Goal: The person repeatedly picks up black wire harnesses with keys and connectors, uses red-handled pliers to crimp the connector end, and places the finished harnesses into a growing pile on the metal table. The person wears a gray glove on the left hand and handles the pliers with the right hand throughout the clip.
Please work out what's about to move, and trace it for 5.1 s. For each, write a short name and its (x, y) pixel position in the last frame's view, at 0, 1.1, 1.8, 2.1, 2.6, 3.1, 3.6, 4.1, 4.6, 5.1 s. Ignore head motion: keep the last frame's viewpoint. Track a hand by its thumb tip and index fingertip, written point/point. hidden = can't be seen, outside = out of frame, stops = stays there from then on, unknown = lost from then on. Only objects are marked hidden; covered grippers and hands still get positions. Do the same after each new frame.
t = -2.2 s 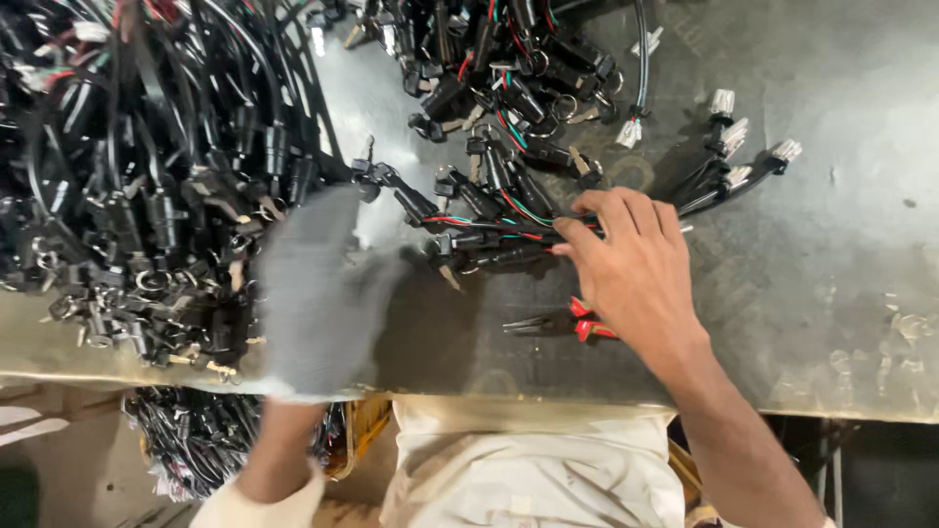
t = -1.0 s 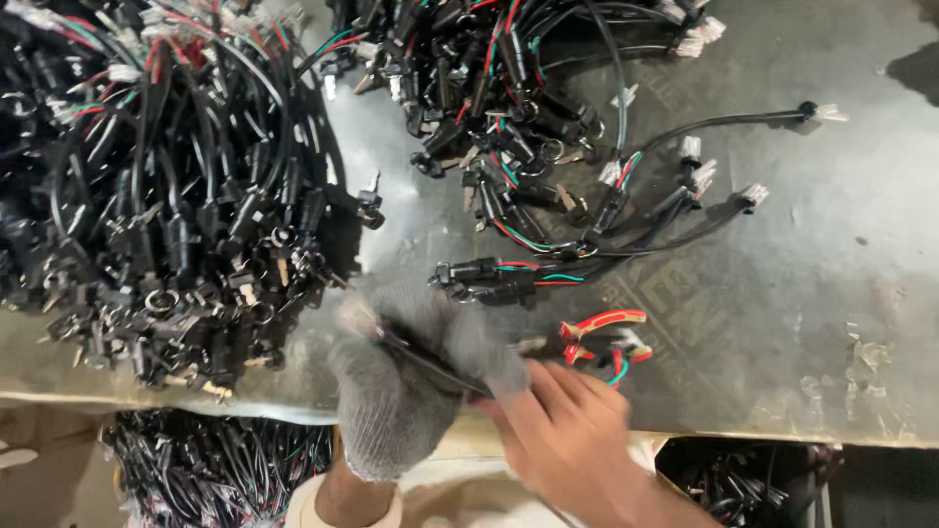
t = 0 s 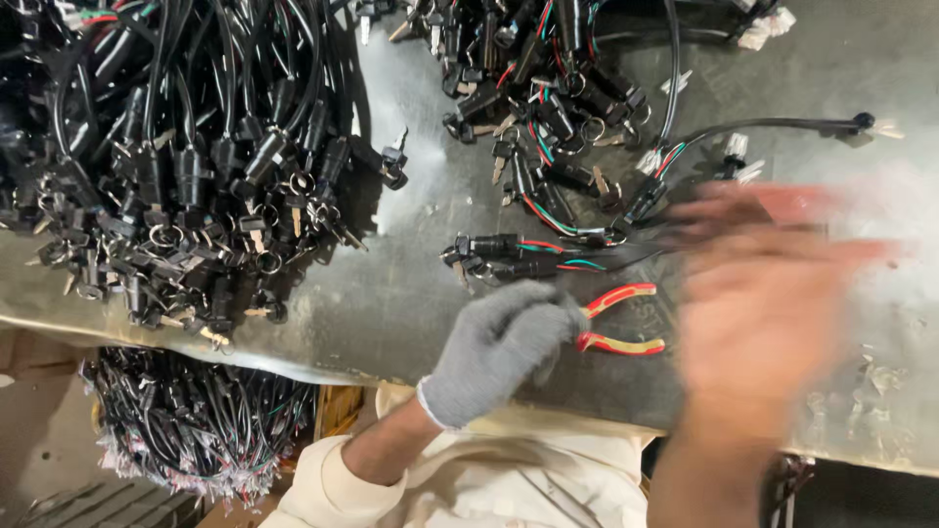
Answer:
red-handled pliers: (594, 326) (594, 326) (594, 326) (594, 326) (583, 334) (585, 330) (590, 334) (588, 345) (582, 354) (568, 371)
black wire harness with keys: (653, 246) (447, 277) (460, 317) (515, 286) (515, 216) (621, 305) (629, 297) (606, 289) (623, 283) (634, 292)
left hand: (561, 320)/(576, 314) (545, 355)/(536, 308) (538, 443)/(542, 408) (544, 367)/(556, 358) (487, 302)/(505, 284) (524, 349)/(552, 326) (511, 357)/(527, 315) (549, 399)/(539, 294) (530, 372)/(537, 308) (530, 374)/(533, 325)
right hand: (842, 272)/(790, 238) (563, 357)/(568, 320) (530, 414)/(535, 384) (541, 380)/(525, 350) (568, 374)/(602, 315) (577, 349)/(584, 308) (583, 348)/(578, 310) (553, 352)/(570, 321) (558, 364)/(584, 344) (534, 382)/(563, 357)

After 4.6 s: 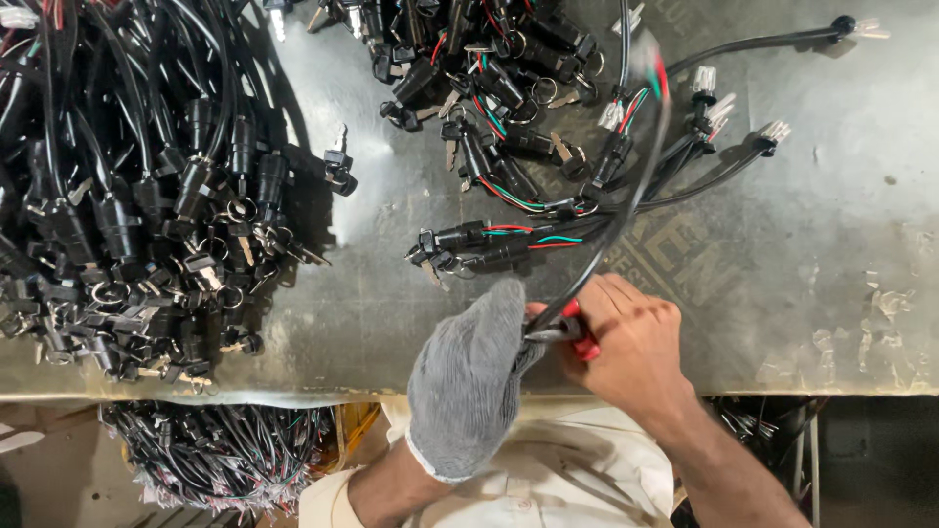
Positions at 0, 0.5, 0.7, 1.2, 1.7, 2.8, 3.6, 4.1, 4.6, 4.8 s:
red-handled pliers: (572, 331) (561, 351) (577, 352) (555, 312) (615, 287) stops
black wire harness with keys: (605, 249) (617, 258) (585, 336) (548, 262) (171, 168) stops
black wire harness with keys: (697, 56) (697, 56) (697, 56) (697, 56) (697, 56) (519, 233) (560, 314) (683, 370) (416, 288) (430, 303)
left hand: (525, 354)/(520, 291) (525, 357)/(518, 309) (539, 398)/(544, 308) (499, 325)/(466, 255) (471, 253)/(465, 167) (488, 288)/(506, 275) (574, 334)/(591, 339) (619, 387)/(612, 356) (519, 295)/(507, 265) (521, 334)/(505, 283)
right hand: (556, 338)/(578, 314) (534, 361)/(559, 331) (535, 337)/(553, 316) (536, 322)/(570, 290) (543, 227)/(554, 196) (481, 339)/(485, 314) (654, 352)/(620, 308) outside/(887, 293) (544, 331)/(559, 283) (565, 329)/(565, 284)

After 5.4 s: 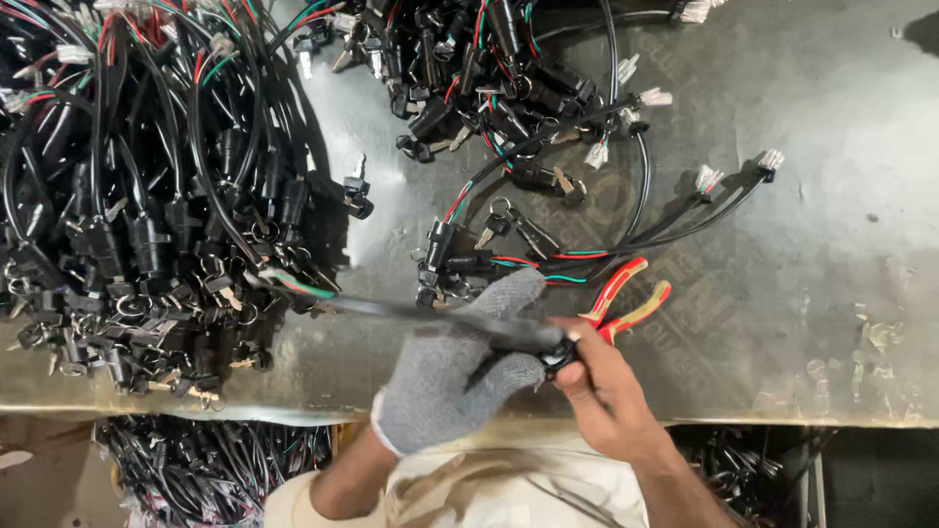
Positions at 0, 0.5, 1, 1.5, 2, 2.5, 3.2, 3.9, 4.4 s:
red-handled pliers: (610, 312) (610, 312) (610, 312) (606, 321) (633, 365) (576, 353) (578, 368) (591, 385) (636, 307)
black wire harness with keys: (433, 318) (442, 291) (415, 323) (477, 217) (619, 271) (614, 276) (579, 259) (638, 327) hidden
left hand: (538, 368)/(536, 321) (551, 364)/(555, 311) (552, 380)/(544, 384) (510, 334)/(527, 321) (530, 361)/(565, 337) (520, 382)/(528, 303) (515, 380)/(513, 318) (533, 425)/(555, 342) (282, 229)/(151, 223)
right hand: (556, 363)/(542, 322) (551, 353)/(526, 341) (555, 389)/(526, 341) (614, 369)/(615, 307) (600, 375)/(590, 327) (560, 356)/(569, 317) (558, 371)/(579, 354) (559, 393)/(568, 357) (578, 324)/(649, 278)

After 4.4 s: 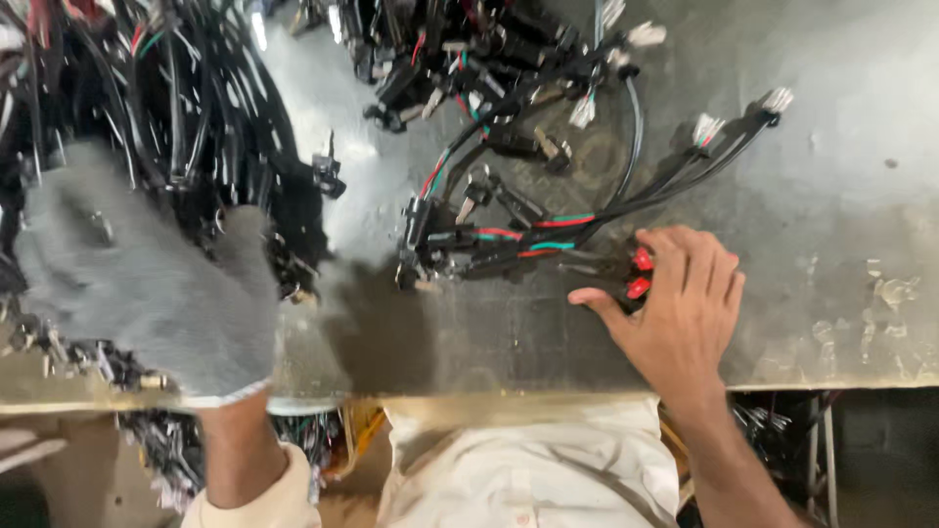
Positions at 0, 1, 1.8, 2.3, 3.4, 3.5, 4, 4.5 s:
black wire harness with keys: (487, 116) (476, 424) (685, 454) (542, 248) (422, 328) (420, 305) (418, 310) (406, 399)
left hand: (257, 213)/(116, 217) (551, 323)/(551, 237) (671, 434)/(686, 398) (517, 328)/(540, 337) (545, 338)/(528, 278) (538, 336)/(528, 273) (548, 345)/(552, 301) (513, 402)/(526, 369)
right hand: (574, 293)/(647, 241) (504, 444)/(511, 423) (905, 426)/(852, 462) (651, 242)/(638, 196) (566, 327)/(560, 289) (566, 332)/(557, 294) (560, 332)/(547, 335) (536, 392)/(512, 377)

